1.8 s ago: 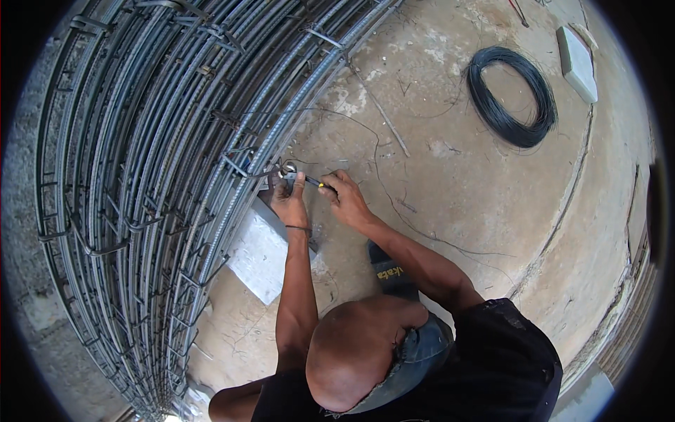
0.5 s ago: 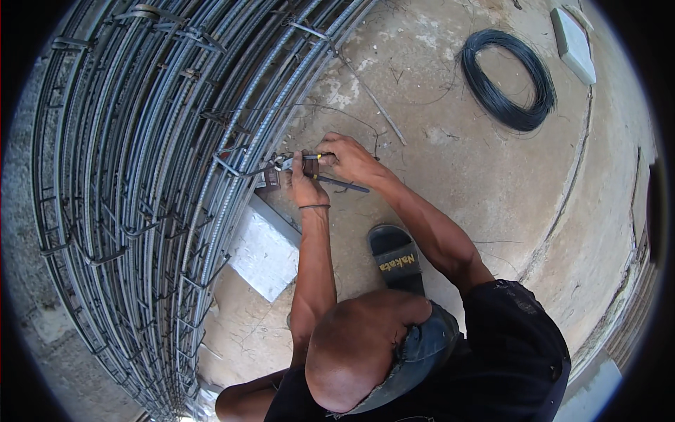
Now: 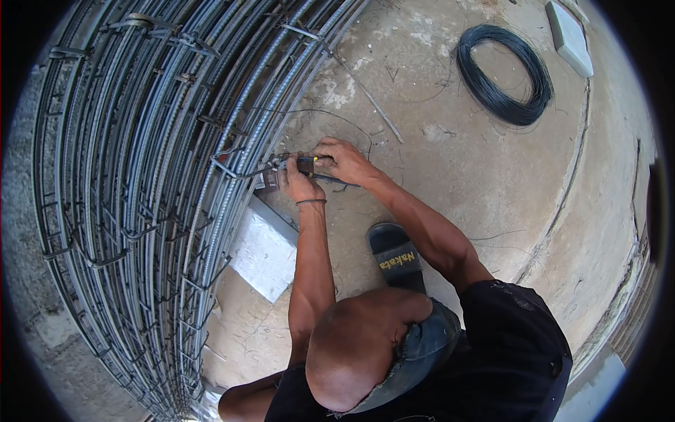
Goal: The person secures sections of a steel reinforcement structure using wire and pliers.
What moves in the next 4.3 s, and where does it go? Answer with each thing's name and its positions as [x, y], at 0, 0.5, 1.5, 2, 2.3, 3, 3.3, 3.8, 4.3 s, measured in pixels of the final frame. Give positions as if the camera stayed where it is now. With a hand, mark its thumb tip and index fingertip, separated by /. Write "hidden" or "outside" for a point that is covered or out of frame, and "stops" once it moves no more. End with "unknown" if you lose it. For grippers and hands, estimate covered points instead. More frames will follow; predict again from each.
steel end-cutting pliers with blue and yellow handles: [311, 166] [309, 164] [319, 185] [324, 175] [321, 184] [322, 176] [318, 178] [316, 175] [318, 181]
left hand: [292, 155]/[292, 155] [291, 154]/[288, 148] [298, 159]/[306, 161] [304, 151]/[309, 157] [310, 169]/[314, 167] [308, 157]/[316, 162] [289, 181]/[269, 185] [275, 169]/[266, 169] [273, 170]/[265, 172]
right hand: [319, 165]/[314, 156] [325, 166]/[312, 150] [337, 206]/[337, 207] [348, 180]/[349, 162] [340, 204]/[350, 204] [353, 182]/[350, 169] [348, 185]/[349, 178] [343, 178]/[348, 171] [341, 190]/[347, 184]

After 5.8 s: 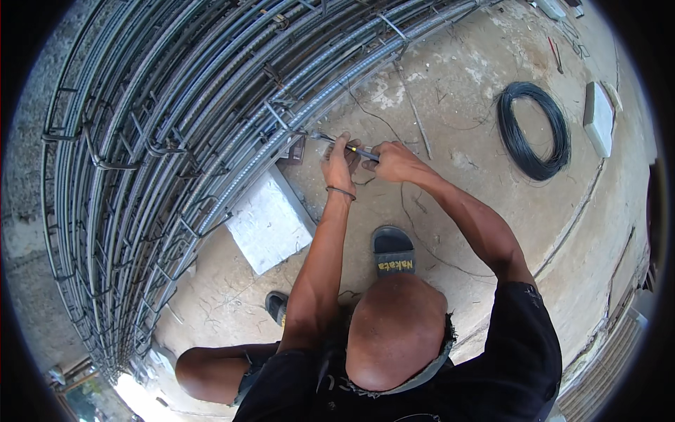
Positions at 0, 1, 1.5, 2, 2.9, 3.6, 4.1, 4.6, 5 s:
steel end-cutting pliers with blue and yellow handles: [349, 148] [357, 147] [361, 157] [359, 142] [361, 169] [371, 190] [437, 144] [444, 151] [444, 151]
short piece of thin tie wire: hidden hidden hidden hidden hidden hidden [359, 182] [312, 167] [356, 184]
left hand: [343, 133]/[348, 135] [339, 127]/[344, 133] [350, 134]/[351, 143] [354, 129]/[357, 140] [331, 156]/[334, 156] [318, 175]/[334, 160] [352, 189]/[352, 184] [317, 170]/[312, 163] [341, 172]/[340, 169]
right hand: [370, 165]/[383, 161] [373, 162]/[381, 156] [368, 180]/[371, 163] [374, 170]/[381, 165] [369, 192]/[365, 200] [394, 211]/[370, 215] [428, 172]/[437, 164] [395, 197]/[403, 191] [374, 192]/[374, 185]

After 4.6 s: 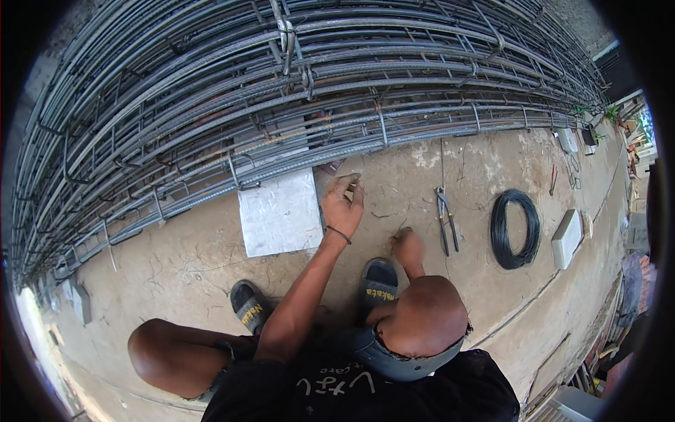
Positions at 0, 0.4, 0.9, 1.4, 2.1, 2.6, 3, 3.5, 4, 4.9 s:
short piece of thin tie wire: [356, 181] [378, 214] [377, 203] [261, 211] [216, 201] [223, 206] [221, 200] [205, 227] [259, 190] [202, 212]
left hand: [361, 186]/[358, 178] [376, 197]/[371, 195] [381, 184]/[382, 188] [242, 266]/[249, 262] [201, 192]/[208, 190] [205, 199]/[203, 194] [197, 203]/[196, 198] [184, 221]/[188, 222] [173, 214]/[168, 208] [156, 208]/[160, 205]
right hand: [390, 240]/[398, 238] [387, 227]/[388, 221] [386, 216]/[383, 213] [288, 223]/[290, 214] [226, 196]/[226, 196] [233, 206]/[234, 201] [234, 198]/[238, 195] [217, 219]/[219, 213] [277, 174]/[278, 173] [213, 222]/[219, 226]

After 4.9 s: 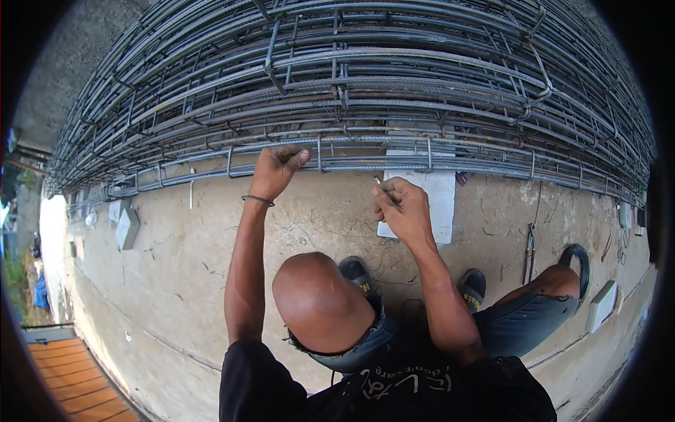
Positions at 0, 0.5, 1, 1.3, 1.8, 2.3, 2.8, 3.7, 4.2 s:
short piece of thin tie wire: [367, 177] [332, 176] [331, 169] [341, 180] [357, 184] [326, 171] [326, 175] [323, 169] [322, 175]
left hand: [309, 155]/[309, 154] [305, 154]/[300, 152] [305, 154]/[300, 148] [299, 153]/[297, 148] [301, 154]/[302, 151] [306, 157]/[299, 150] [317, 176]/[307, 165] [315, 170]/[313, 157] [321, 170]/[316, 160]
right hand: [378, 191]/[380, 196] [343, 182]/[342, 184] [343, 177]/[344, 180] [347, 185]/[347, 187] [363, 192]/[361, 195] [337, 179]/[337, 181] [334, 177]/[332, 183] [328, 174]/[328, 171] [318, 184]/[313, 184]

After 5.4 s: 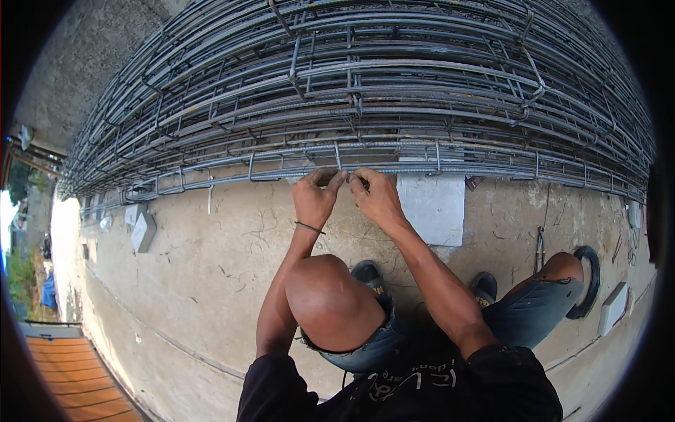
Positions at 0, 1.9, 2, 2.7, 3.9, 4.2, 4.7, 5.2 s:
steel end-cutting pliers with blue and yellow handles: [540, 251] [540, 251] [540, 251] [540, 251] [540, 251] [536, 253] [557, 264] [609, 349]
short piece of thin tie wire: [346, 175] [335, 184] [335, 184] [333, 177] [325, 182] [318, 182] [333, 179] [352, 182]
left hand: [340, 175]/[333, 170] [343, 173]/[328, 181] [343, 173]/[328, 181] [340, 168]/[326, 179] [329, 175]/[321, 183] [320, 173]/[311, 181] [340, 170]/[330, 178] [358, 174]/[347, 174]
right hand: [354, 181]/[354, 181] [340, 190]/[335, 192] [341, 192]/[335, 194] [562, 291]/[568, 285] [532, 280]/[546, 269] [527, 270]/[537, 268] [545, 275]/[560, 280] [594, 336]/[592, 349]

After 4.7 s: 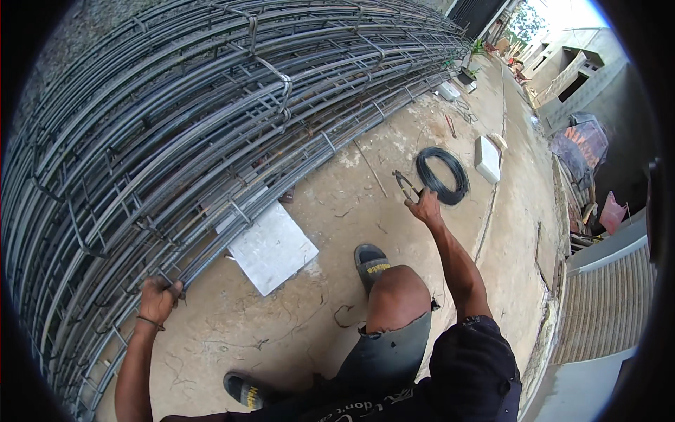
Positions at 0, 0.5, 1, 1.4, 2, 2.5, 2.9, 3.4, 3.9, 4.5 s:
steel end-cutting pliers with blue and yellow handles: [408, 189] [514, 203] [281, 329] [245, 320] [206, 338] [206, 311] [189, 295] [186, 293] [217, 316] [225, 302]
short piece of thin tie wire: [181, 294] [197, 282] [182, 288] [192, 281] [199, 278] [197, 284] [190, 281] [181, 297] [191, 291] [200, 282]
left hand: [179, 283]/[178, 295] [195, 273]/[189, 279] [184, 276]/[181, 290] [192, 272]/[189, 286] [193, 268]/[194, 287] [201, 266]/[195, 280] [194, 262]/[192, 277] [180, 274]/[200, 263] [194, 272]/[224, 279] [209, 261]/[230, 268]
right hand: [407, 203]/[423, 194] [489, 206]/[498, 212] [301, 332]/[291, 322] [269, 324]/[260, 320] [242, 338]/[230, 333] [264, 305]/[259, 301] [232, 276]/[229, 260] [233, 276]/[214, 266] [264, 324]/[281, 321] [292, 305]/[289, 276]

